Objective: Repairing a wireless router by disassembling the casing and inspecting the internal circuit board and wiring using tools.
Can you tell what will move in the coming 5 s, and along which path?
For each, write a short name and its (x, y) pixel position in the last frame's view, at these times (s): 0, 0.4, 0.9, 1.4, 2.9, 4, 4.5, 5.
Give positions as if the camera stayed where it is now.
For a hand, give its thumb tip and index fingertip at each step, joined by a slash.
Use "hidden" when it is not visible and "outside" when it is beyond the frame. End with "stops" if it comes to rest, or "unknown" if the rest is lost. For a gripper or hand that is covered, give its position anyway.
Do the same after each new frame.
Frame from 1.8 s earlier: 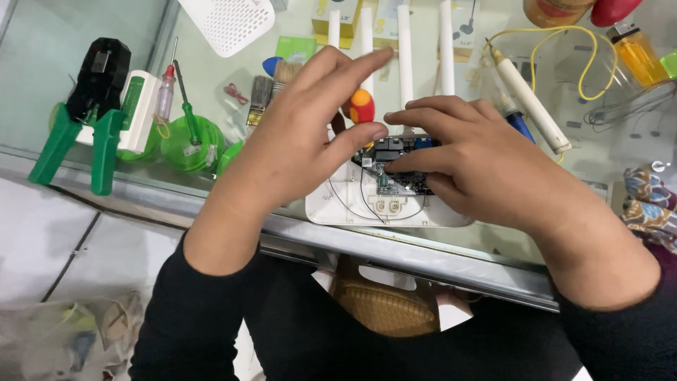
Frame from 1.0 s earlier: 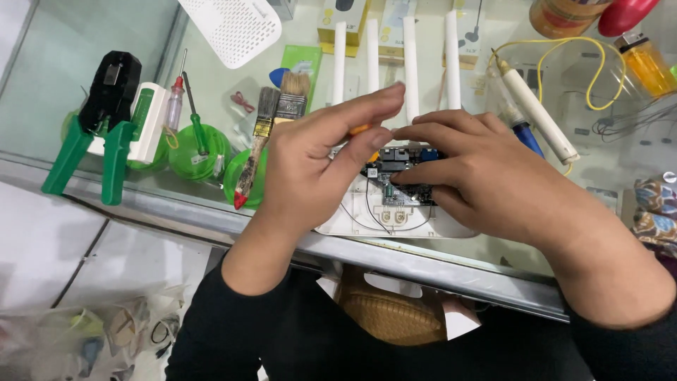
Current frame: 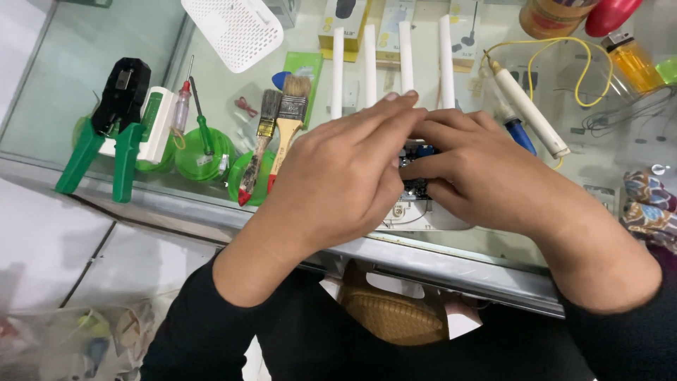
open white router with four antennas: (413, 195) (398, 187) (392, 191) (393, 190) (353, 180) (375, 167) (435, 168) (439, 165)
red and orange screwdriver: hidden hidden hidden hidden hidden (296, 125) (365, 57) (363, 65)
left hand: (389, 162)/(419, 108) (385, 135)/(414, 89) (390, 123)/(419, 39) (400, 131)/(384, 133) (368, 130)/(381, 95) (296, 118)/(289, 65) (355, 20)/outside (355, 29)/(363, 5)
right hand: (435, 180)/(402, 182) (433, 181)/(391, 176) (381, 144)/(392, 152) (377, 147)/(403, 141) (366, 161)/(351, 122) (419, 146)/(399, 122) (465, 140)/(442, 120) (451, 116)/(442, 101)

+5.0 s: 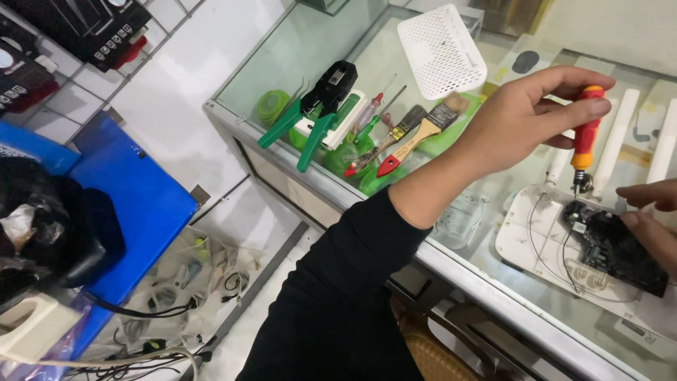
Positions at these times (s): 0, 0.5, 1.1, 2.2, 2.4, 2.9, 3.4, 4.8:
open white router with four antennas: (594, 254) (608, 258) (604, 260) (593, 265) (598, 266) (606, 270) (608, 270) (602, 262)
red and orange screwdriver: (585, 140) (648, 187) (662, 191) hidden hidden hidden hidden (472, 195)
left hand: (602, 109)/(612, 88) (645, 183)/(671, 151) (657, 191)/outside outside outside (592, 200)/(596, 203) (599, 220)/(577, 217) (488, 187)/(455, 169)
right hand: (635, 212)/(626, 194) (610, 225)/(607, 200) (607, 218)/(619, 217) (600, 223)/(622, 215) (597, 223)/(619, 210) (599, 225)/(604, 218) (630, 231)/(629, 235) (659, 226)/(643, 156)

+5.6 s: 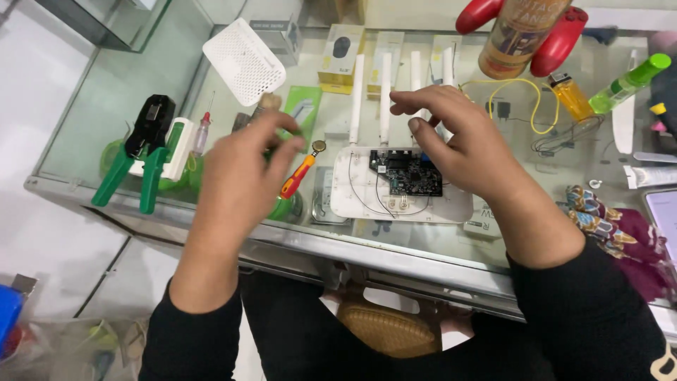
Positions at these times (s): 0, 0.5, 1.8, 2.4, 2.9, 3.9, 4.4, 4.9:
green-handled screwdriver: (304, 132) (378, 126) (377, 120) hidden hidden hidden hidden hidden
left hand: (290, 138)/(287, 136) (409, 88)/(413, 88) (398, 96)/(399, 92) (407, 116)/(397, 117) (399, 129)/(416, 129) (408, 129)/(418, 112) (397, 139)/(417, 106) (393, 130)/(416, 98)
right hand: (416, 125)/(392, 99) (391, 151)/(388, 144) (385, 150)/(384, 146) (390, 157)/(385, 143) (396, 153)/(395, 152) (390, 154)/(383, 157) (394, 153)/(400, 160) (389, 158)/(389, 154)

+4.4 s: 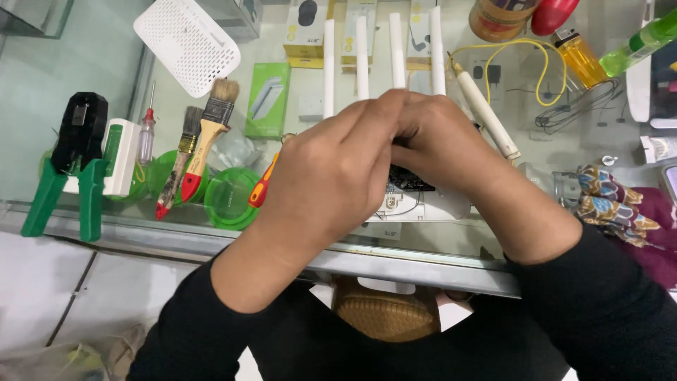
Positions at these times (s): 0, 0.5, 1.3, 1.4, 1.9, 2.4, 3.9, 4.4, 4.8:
open white router with four antennas: (398, 184) (395, 183) (394, 180) (394, 182) (391, 185) (392, 184) (385, 186) (381, 184) (386, 180)
green-handled screwdriver: hidden hidden hidden hidden hidden hidden hidden outside (494, 20)
left hand: (378, 134)/(401, 91) (373, 121)/(399, 80) (399, 126)/(394, 118) (392, 121)/(393, 111) (376, 116)/(399, 117) (390, 114)/(395, 88) (394, 118)/(422, 81) (300, 59)/(313, 60) (337, 104)/(308, 122)
right hand: (376, 143)/(384, 151) (371, 150)/(370, 145) (375, 145)/(377, 145) (369, 145)/(372, 140) (367, 148)/(379, 140) (372, 140)/(388, 144) (371, 147)/(378, 144) (510, 38)/(507, 32) (474, 47)/(464, 73)

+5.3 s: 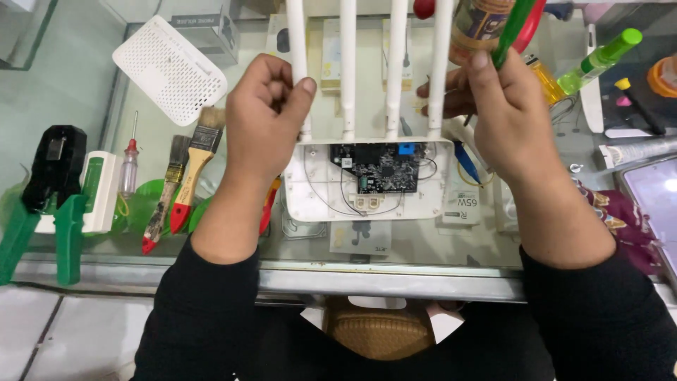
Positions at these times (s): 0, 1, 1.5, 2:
open white router with four antennas: (367, 180) (362, 197) stops
green-handled screwdriver: (512, 32) (400, 107) (494, 76) (472, 98)
left hand: (308, 83)/(294, 90) (306, 119)/(297, 99) (198, 170)/(203, 145) (227, 236)/(229, 212)
right hand: (478, 56)/(458, 66) (407, 122)/(431, 140) (506, 90)/(527, 98) (486, 110)/(498, 109)

